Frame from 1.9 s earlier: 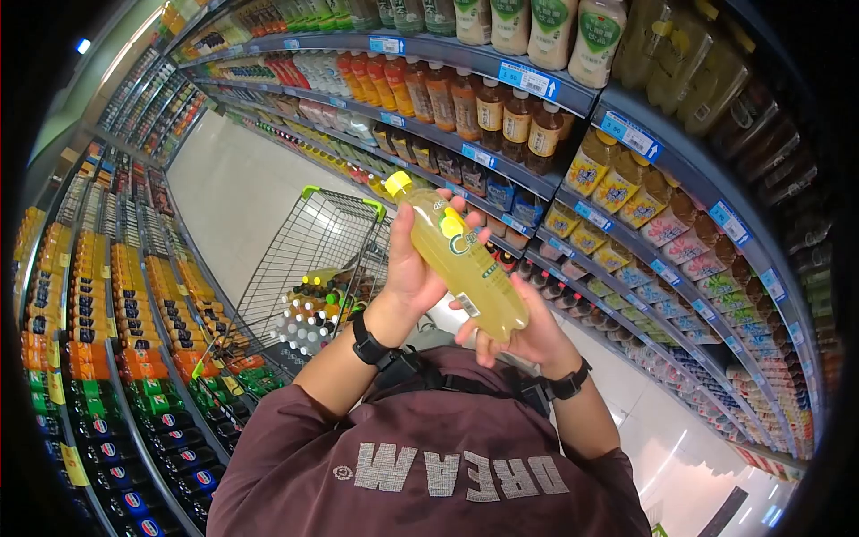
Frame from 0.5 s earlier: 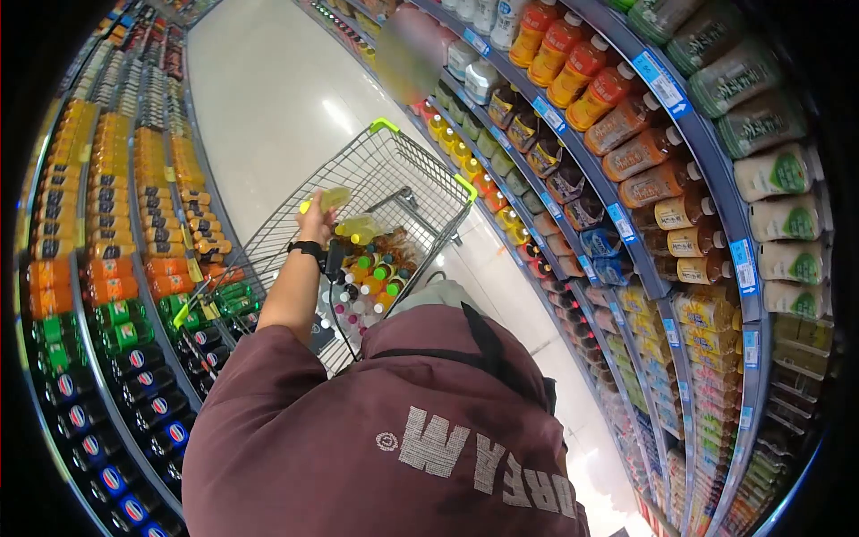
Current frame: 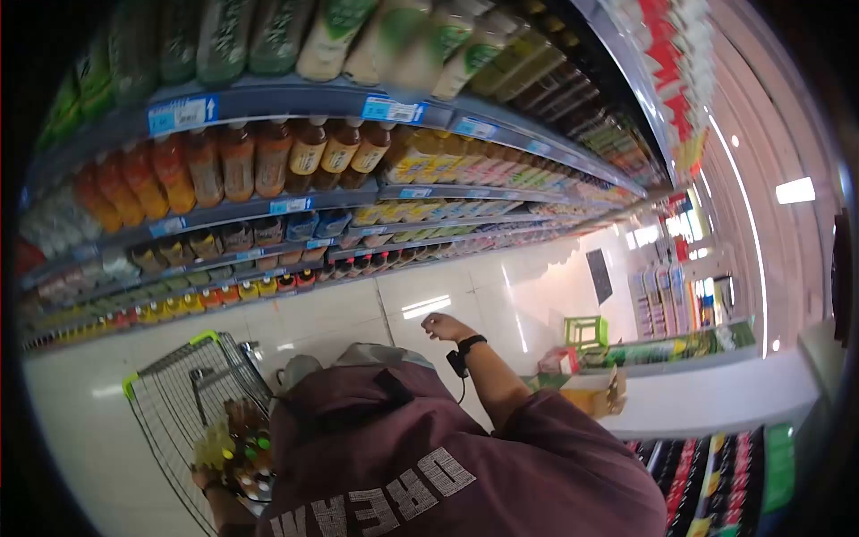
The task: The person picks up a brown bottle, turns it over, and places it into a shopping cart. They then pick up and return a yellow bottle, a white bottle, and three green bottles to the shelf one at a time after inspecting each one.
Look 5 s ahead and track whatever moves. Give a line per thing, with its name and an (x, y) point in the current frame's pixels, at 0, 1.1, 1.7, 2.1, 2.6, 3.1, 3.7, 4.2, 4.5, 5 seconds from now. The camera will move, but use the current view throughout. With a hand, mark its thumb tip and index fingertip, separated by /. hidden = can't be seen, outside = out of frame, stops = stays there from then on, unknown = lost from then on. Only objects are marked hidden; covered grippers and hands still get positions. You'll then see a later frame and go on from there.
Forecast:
yellow lemon drink bottle: (209, 450) (199, 456) (196, 460) (193, 463) stops
white bottle with green heart label: (472, 56) (473, 53) (507, 181) (455, 263) (418, 283) (412, 310) (309, 382) (210, 420) hidden hidden
left hand: (201, 456)/(204, 450) (189, 463)/(176, 463) (206, 352)/(207, 333) (412, 244)/(426, 218) (392, 259)/(394, 251) (368, 318)/(383, 289) (277, 408)/(281, 403) (210, 417)/(202, 424) (245, 412)/(237, 410) (211, 389)/(219, 389)
right hand: (423, 324)/(424, 326) (465, 52)/(471, 52) (549, 180)/(499, 164) (471, 231)/(459, 274) (445, 311)/(436, 260) (450, 288)/(413, 300) (362, 337)/(352, 336) (431, 352)/(433, 353) (429, 375)/(430, 378) (431, 372)/(434, 376)

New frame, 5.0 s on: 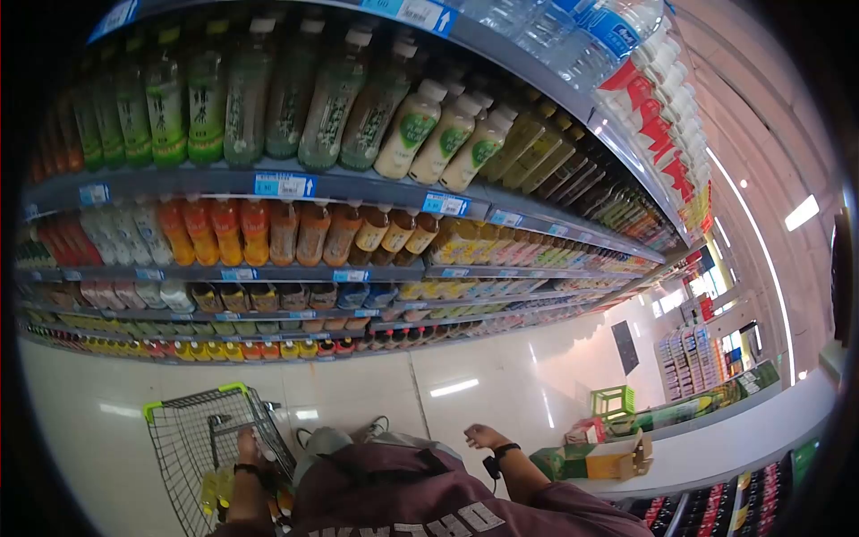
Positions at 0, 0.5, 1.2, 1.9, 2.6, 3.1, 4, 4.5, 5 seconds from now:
white bottle with green heart label: (478, 149) (478, 149) (478, 149) (493, 162) (482, 426) (473, 411) (342, 415) (206, 432) (218, 450)
left hand: (248, 428)/(255, 430) (260, 422)/(249, 409) (272, 426)/(261, 407) (333, 414)/(326, 398) (512, 422)/(470, 397) (500, 422)/(466, 381) (283, 397)/(307, 381) (194, 427)/(191, 422) (230, 446)/(218, 441)
right hand: (462, 431)/(464, 435) (444, 419)/(445, 423) (506, 181)/(558, 168) (496, 180)/(524, 159) (502, 423)/(457, 437) (484, 376)/(473, 433) (408, 440)/(373, 398) (372, 362)/(357, 375) (464, 455)/(466, 461)

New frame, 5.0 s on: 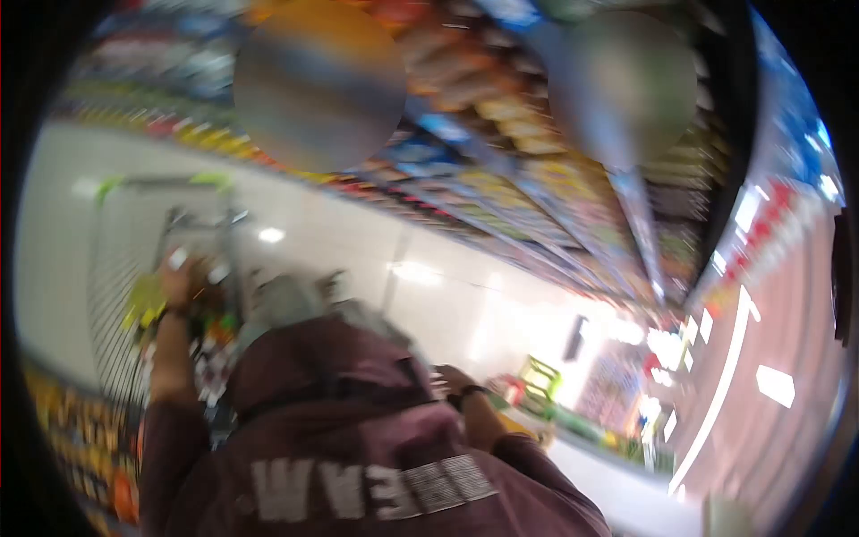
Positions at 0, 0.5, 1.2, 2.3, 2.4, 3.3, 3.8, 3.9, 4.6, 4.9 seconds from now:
white bottle with green heart label: (659, 99) (659, 99) (659, 99) (476, 299) (479, 308) (429, 308) (447, 395) (440, 396) (293, 261) (295, 236)
left hand: (198, 261)/(185, 251) (210, 278)/(206, 257) (209, 279)/(199, 263) (527, 350)/(486, 271) (526, 354)/(482, 275) (432, 350)/(406, 288) (506, 448)/(438, 316) (489, 449)/(457, 346) (208, 253)/(239, 218) (220, 226)/(245, 206)
right hand: (435, 365)/(430, 369) (439, 342)/(442, 337) (656, 106)/(681, 121) (544, 305)/(492, 274) (539, 313)/(489, 281) (494, 319)/(439, 292) (487, 356)/(420, 393) (474, 362)/(411, 403) (364, 333)/(350, 276) (342, 291)/(336, 244)

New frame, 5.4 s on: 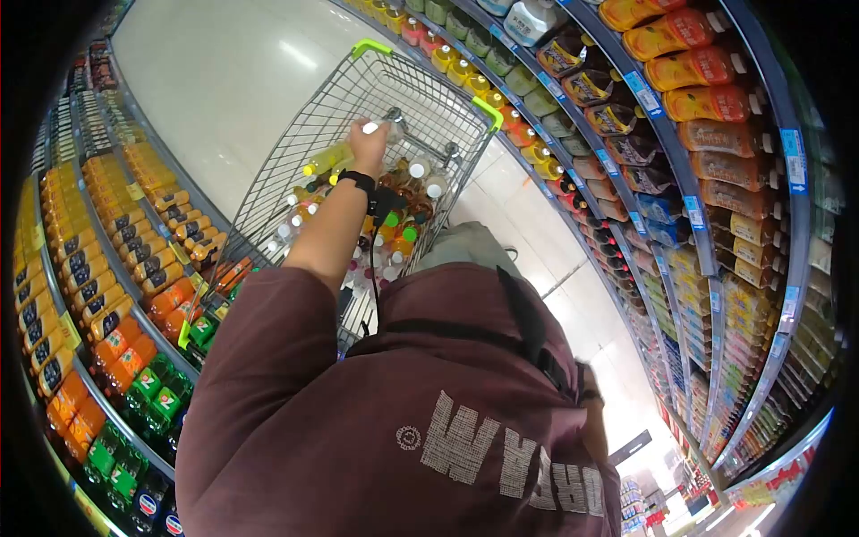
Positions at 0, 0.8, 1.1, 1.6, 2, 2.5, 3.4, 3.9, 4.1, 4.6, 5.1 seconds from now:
white bottle with green heart label: (377, 133) hidden hidden hidden (399, 160) stops
white bottle with green heart label: hidden hidden hidden hidden hidden (740, 379) (696, 359) (650, 305) (624, 303) (407, 170) (371, 154)
left hand: (388, 123)/(367, 121) (433, 151)/(422, 160) (412, 168)/(410, 161) (419, 174)/(416, 161) (491, 268)/(486, 253) (704, 465)/(736, 376) (745, 356)/(729, 335) (648, 331)/(637, 289) (624, 323)/(614, 287) (390, 167)/(394, 167) (378, 152)/(371, 143)
right hand: (572, 358)/(570, 362) (572, 382)/(566, 374) (599, 370)/(595, 368) (814, 319)/(824, 328) unknown

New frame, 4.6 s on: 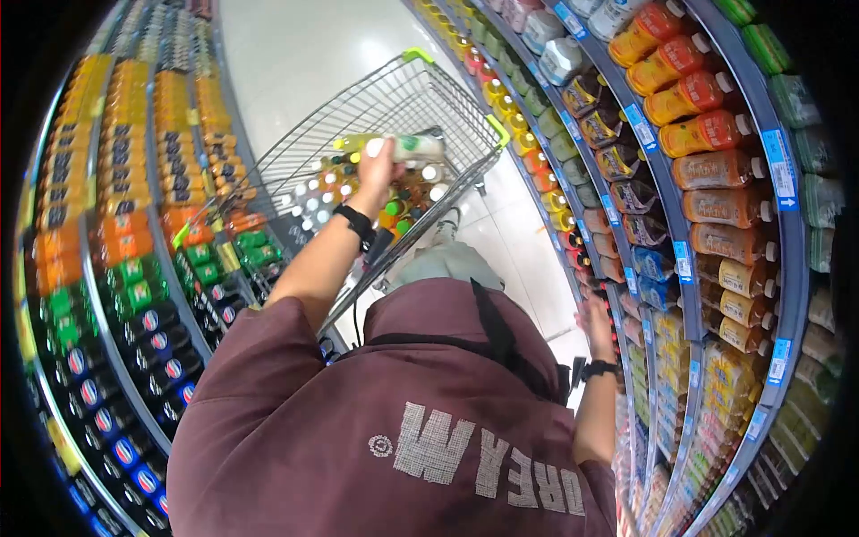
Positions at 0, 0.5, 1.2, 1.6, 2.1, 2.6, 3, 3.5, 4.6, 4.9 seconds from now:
white bottle with green heart label: (407, 148) (394, 149) hidden hidden (382, 124) stops
green jasmine tea bottle: hidden hidden hidden hidden hidden (737, 261) (648, 191) (627, 68) (581, 54) (560, 75)
left hand: (392, 139)/(397, 143) (401, 146)/(399, 137) (422, 109)/(425, 104) (424, 154)/(432, 142) (409, 189)/(409, 169) (650, 189)/(639, 124) (761, 152)/(741, 120) unknown
right hand: (589, 304)/(586, 299) (530, 401)/(526, 402) (554, 365)/(553, 364) unknown

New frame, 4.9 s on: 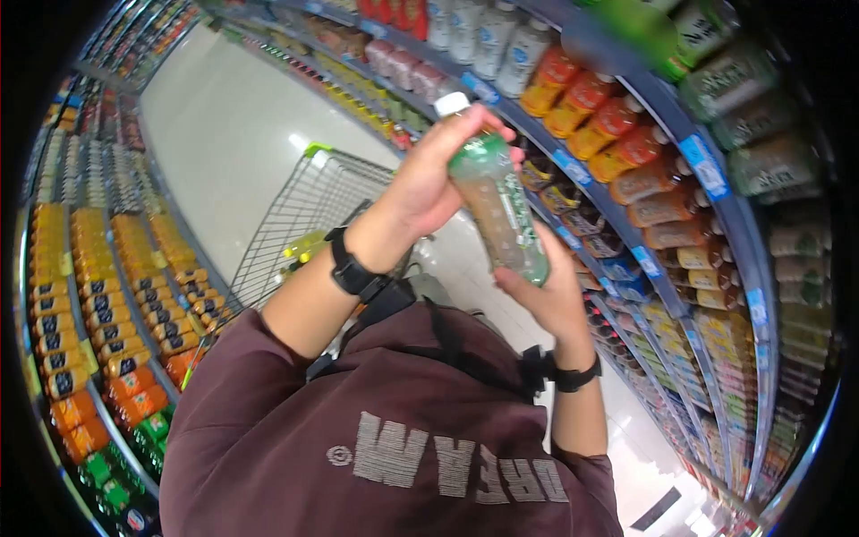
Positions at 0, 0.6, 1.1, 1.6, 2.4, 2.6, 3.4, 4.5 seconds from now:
green jasmine tea bottle: (495, 193) (340, 184) (327, 231) hidden hidden hidden hidden hidden
green jasmine tea bottle: (776, 161) (776, 161) (776, 161) (776, 161) (747, 245) (731, 276) (523, 310) (540, 397)
left hand: (472, 111)/(499, 127) (320, 176)/(314, 178) (322, 232)/(317, 233) (318, 233)/(311, 231) unknown
right hand: (494, 276)/(516, 223) (491, 256)/(505, 220) (522, 408)/(531, 398) (566, 343)/(575, 340) unknown

